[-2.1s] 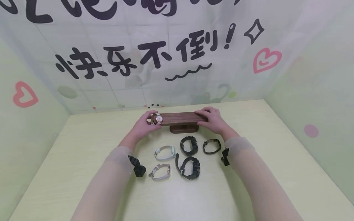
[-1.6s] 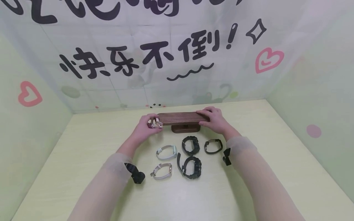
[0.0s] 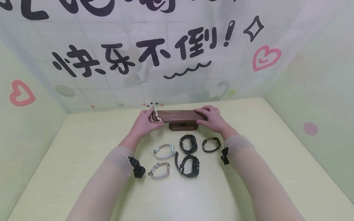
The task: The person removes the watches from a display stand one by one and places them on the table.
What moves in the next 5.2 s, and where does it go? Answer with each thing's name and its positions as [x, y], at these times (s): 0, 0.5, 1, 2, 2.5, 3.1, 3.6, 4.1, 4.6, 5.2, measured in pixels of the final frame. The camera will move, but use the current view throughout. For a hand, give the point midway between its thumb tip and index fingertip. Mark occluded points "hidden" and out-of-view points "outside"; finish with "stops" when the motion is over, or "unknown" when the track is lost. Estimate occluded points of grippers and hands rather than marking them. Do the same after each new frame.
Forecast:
rose-gold watch with white strap: [155, 117] [154, 117] [155, 117] [166, 128] [174, 133] [184, 140] [190, 143] [199, 148] [203, 153] [207, 158]
left hand: [151, 114] [150, 115] [151, 116] [164, 127] [171, 131] [182, 137] [188, 141] [197, 146] [200, 150] [204, 156]
right hand: [188, 116] [188, 116] [188, 116] [191, 116] [198, 114] [200, 116] stops

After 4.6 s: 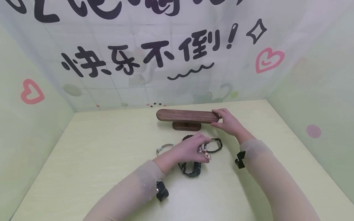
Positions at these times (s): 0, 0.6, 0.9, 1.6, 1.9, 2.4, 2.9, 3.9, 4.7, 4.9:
rose-gold watch with white strap: [205, 153] [209, 158] [211, 162] [211, 166] [212, 169] [212, 170] [216, 169] stops
left hand: [202, 150] [205, 156] [206, 160] [206, 164] [205, 163] [204, 163] [204, 161] [207, 162] [208, 159] [210, 158]

